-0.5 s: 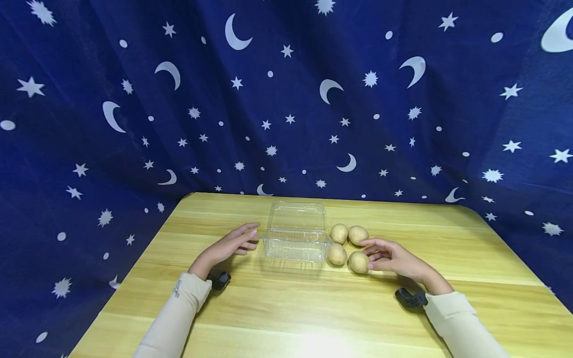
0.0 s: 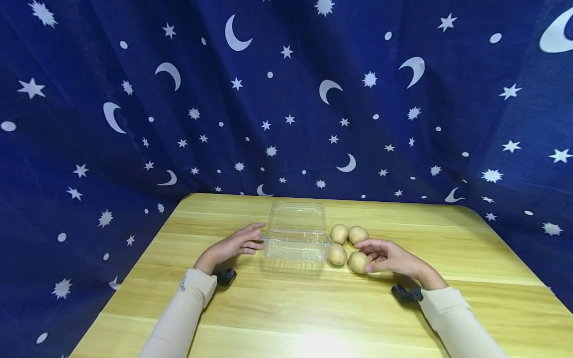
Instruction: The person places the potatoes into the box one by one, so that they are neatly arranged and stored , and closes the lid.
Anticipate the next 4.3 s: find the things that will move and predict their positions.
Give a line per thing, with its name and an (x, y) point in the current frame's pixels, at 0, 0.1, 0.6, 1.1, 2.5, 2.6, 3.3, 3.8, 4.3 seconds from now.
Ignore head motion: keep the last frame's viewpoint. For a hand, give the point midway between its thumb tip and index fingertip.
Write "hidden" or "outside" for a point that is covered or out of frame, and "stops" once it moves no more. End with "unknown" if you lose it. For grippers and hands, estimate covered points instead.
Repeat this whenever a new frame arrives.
round yellow potato: (359, 263) (359, 263) (359, 262) (359, 262) (361, 252) (360, 251) (354, 246) (350, 245) (345, 243)
left hand: (266, 229) (267, 229) (272, 232) (274, 233) (275, 238) stops
right hand: (370, 260) (370, 261) (368, 263) (368, 262) (370, 254) (370, 252) (364, 247) (358, 246) (354, 244)

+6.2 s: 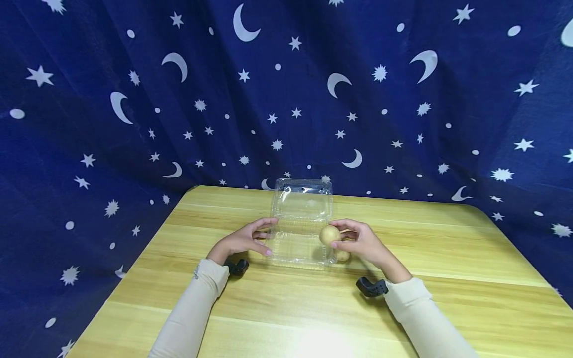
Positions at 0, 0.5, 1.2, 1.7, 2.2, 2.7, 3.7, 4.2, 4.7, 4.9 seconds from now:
round yellow potato: (329, 236) (322, 236) (315, 236) (308, 234) (302, 232) (296, 232) (287, 245) (285, 248) stops
right hand: (338, 237) (331, 236) (323, 237) (316, 234) (310, 233) (304, 233) (293, 245) (292, 250) stops

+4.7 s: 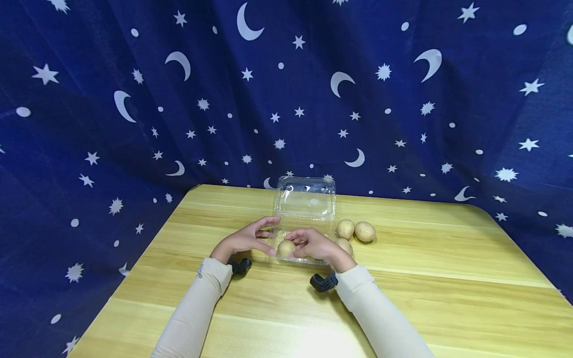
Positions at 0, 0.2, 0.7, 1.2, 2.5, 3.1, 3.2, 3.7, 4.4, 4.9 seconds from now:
right hand: (294, 251) (294, 251) (292, 252) (292, 246) (310, 232) (319, 235) (321, 236) (330, 238) (345, 240) (355, 240)

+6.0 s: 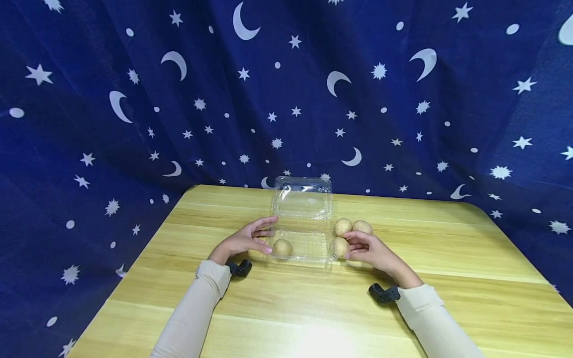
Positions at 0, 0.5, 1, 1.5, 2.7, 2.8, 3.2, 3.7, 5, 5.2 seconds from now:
round yellow potato: (339, 248) (340, 248) (343, 249) (346, 249) (348, 245) (347, 244) (342, 239) (334, 236) (312, 228) (310, 228)
right hand: (351, 249) (349, 249) (351, 251) (354, 250) (356, 245) (356, 244) (352, 241) (343, 238) (320, 228) (317, 228)

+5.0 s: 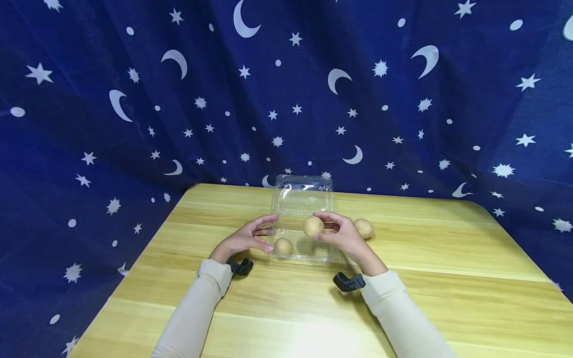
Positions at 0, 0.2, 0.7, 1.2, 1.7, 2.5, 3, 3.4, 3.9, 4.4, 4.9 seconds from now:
round yellow potato: (313, 227) (311, 227) (305, 225) (300, 225) (296, 226) (285, 228) stops
right hand: (321, 227) (318, 227) (313, 226) (308, 224) (302, 226) (293, 229) (294, 231) (294, 231) (299, 231) (301, 231) (307, 230)

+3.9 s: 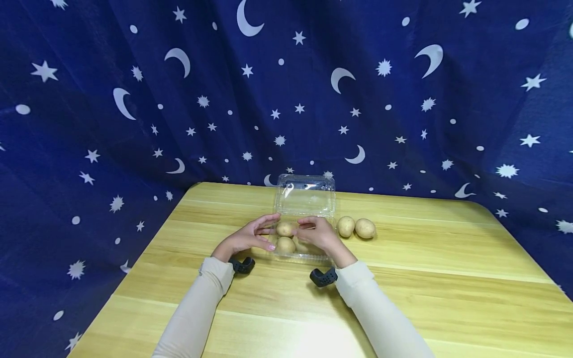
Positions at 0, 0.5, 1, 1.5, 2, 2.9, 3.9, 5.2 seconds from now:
right hand: (301, 230) (303, 230) (309, 230) (313, 232) (318, 234) (334, 229) (352, 221) (377, 214)

